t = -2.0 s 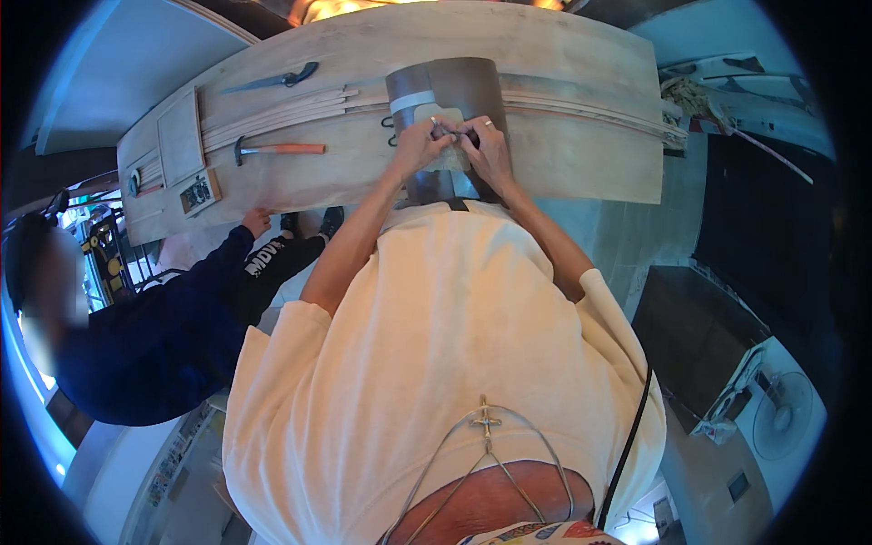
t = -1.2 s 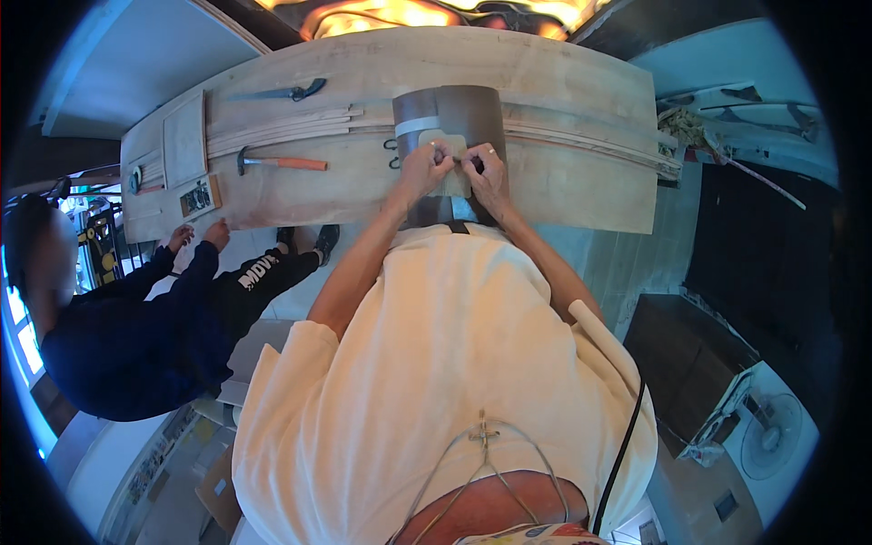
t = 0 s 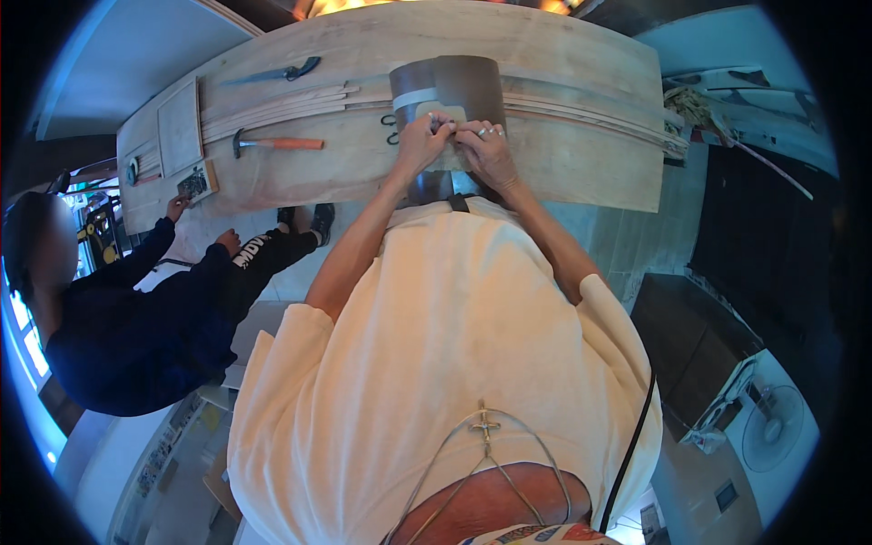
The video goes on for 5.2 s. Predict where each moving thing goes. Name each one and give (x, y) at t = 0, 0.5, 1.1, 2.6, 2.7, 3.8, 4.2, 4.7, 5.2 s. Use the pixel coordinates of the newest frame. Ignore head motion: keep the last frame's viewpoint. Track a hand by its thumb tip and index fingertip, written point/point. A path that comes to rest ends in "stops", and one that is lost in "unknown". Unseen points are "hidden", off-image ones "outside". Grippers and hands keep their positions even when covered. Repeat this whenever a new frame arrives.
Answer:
brown veneer roll tied with string: (448, 125) (451, 120) (465, 117) (486, 126) (489, 125) (480, 129) (478, 131) (475, 133) (482, 132)
left hand: (451, 124)/(448, 124) (452, 123)/(454, 125) (457, 113)/(460, 115) (494, 133)/(497, 133) (500, 131)/(504, 132) (469, 150)/(462, 147) (461, 156)/(455, 144) (460, 159)/(455, 157) (501, 149)/(504, 147)
right hand: (461, 144)/(459, 139) (473, 123)/(474, 125) (475, 131)/(472, 127) (517, 149)/(516, 147) (521, 146)/(520, 145) (488, 153)/(490, 150) (487, 152)/(487, 150) (487, 153)/(484, 151) (513, 151)/(511, 149)

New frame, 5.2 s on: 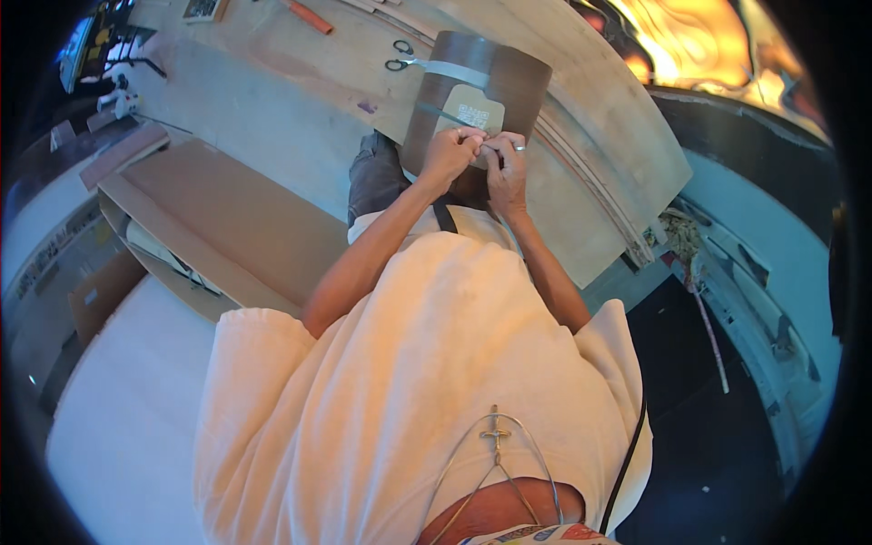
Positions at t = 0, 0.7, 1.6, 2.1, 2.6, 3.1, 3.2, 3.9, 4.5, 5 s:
left hand: (479, 138)/(484, 139) (472, 134)/(474, 134) (466, 128)/(467, 131) (465, 125)/(458, 122) (473, 127)/(471, 126) (471, 131)/(470, 128) (472, 132)/(471, 130) (467, 130)/(464, 128) (471, 132)/(469, 130) (462, 131)/(460, 130)
right hand: (488, 147)/(488, 145) (491, 134)/(488, 129) (475, 134)/(476, 127) (469, 123)/(471, 115) (480, 125)/(482, 119) (479, 135)/(484, 133) (479, 136)/(483, 134) (479, 130)/(488, 127) stops

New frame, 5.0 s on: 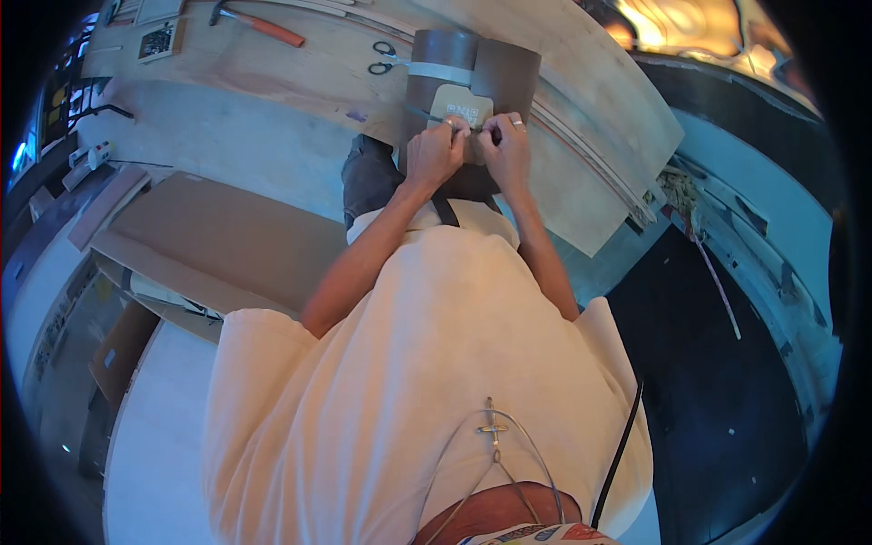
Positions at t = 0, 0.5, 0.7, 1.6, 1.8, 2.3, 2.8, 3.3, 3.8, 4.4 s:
brown veneer roll tied with string: (470, 109) (455, 110) (446, 128) (315, 80) (194, 101) (84, 153) (51, 180) (37, 213) (22, 220) hidden
black-handled scissors: (392, 59) (392, 59) (391, 60) (260, 175) (219, 196) (108, 214) (73, 219) (55, 246) (31, 246) (22, 224)
left hand: (463, 133)/(460, 132) (403, 110)/(399, 106) (394, 89)/(391, 76) (261, 173)/(270, 164) (228, 192)/(231, 181) (118, 211)/(117, 202) (83, 217)/(83, 211) (64, 243)/(64, 241) (38, 243)/(39, 240) (28, 225)/(29, 220)
right hand: (485, 133)/(490, 131) (479, 62)/(475, 42) (497, 118)/(506, 106) (351, 95)/(354, 68) (213, 98)/(214, 69) (75, 133)/(78, 117) (47, 174)/(48, 167) (34, 208)/(35, 204) unknown

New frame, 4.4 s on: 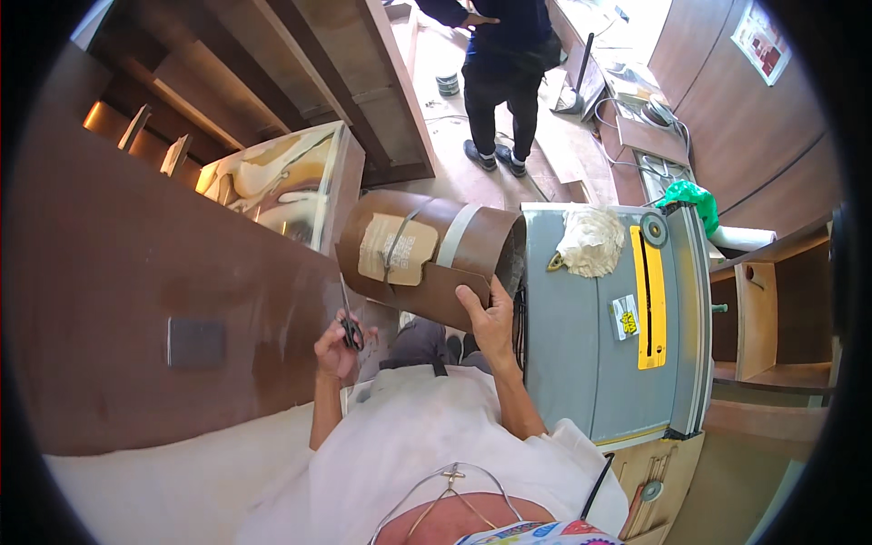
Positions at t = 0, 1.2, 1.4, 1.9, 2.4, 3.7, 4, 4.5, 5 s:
brown veneer roll tied with string: (429, 259) (591, 103) (611, 102) (597, 131) (596, 92) (386, 19) (359, 9) outside outside
black-handled scissors: (349, 323) (411, 137) (428, 137) (495, 87) (486, 70) (387, 1) (357, 7) (336, 1) (345, 12)
left hand: (339, 334)/(348, 319) (418, 145)/(418, 147) (432, 144)/(431, 147) (498, 96)/(496, 99) (491, 77)/(489, 81) (392, 7)/(390, 10) (360, 13)/(360, 16) (340, 4)/(340, 6) (350, 16)/(350, 17)
right hand: (461, 290)/(464, 271) (594, 91)/(606, 97) (612, 85)/(623, 95) (617, 115)/(625, 123) (610, 76)/(619, 85) (384, 13)/(387, 13) (358, 1)/(360, 2) outside outside

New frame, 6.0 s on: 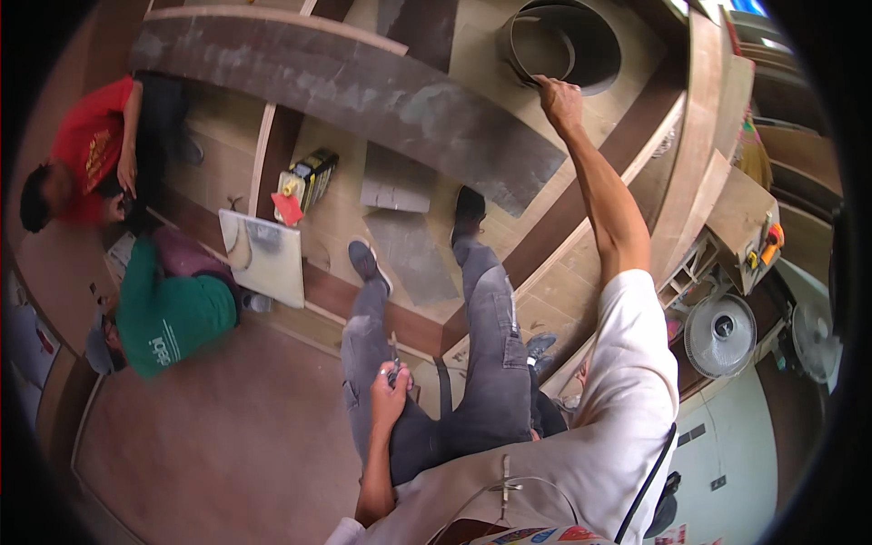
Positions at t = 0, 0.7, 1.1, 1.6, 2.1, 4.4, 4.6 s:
black-handled scissors: (395, 365) (355, 219) (346, 198) stops
short brown veneer sheet: (399, 172) (399, 172) (369, 198) (311, 342) (332, 429) hidden hidden
strip of beige masking tape: hidden hidden hidden hidden (332, 409) (499, 360) (468, 350)
left hand: (404, 370)/(404, 370) (363, 219)/(365, 218) (356, 252)/(338, 235) (333, 315)/(321, 295) (290, 354)/(281, 328) unknown
right hand: (543, 87)/(539, 77) (409, 208)/(395, 189) (408, 249)/(395, 236) (392, 334)/(369, 321) (454, 443)/(433, 395) (514, 368)/(525, 350) (473, 357)/(484, 337)

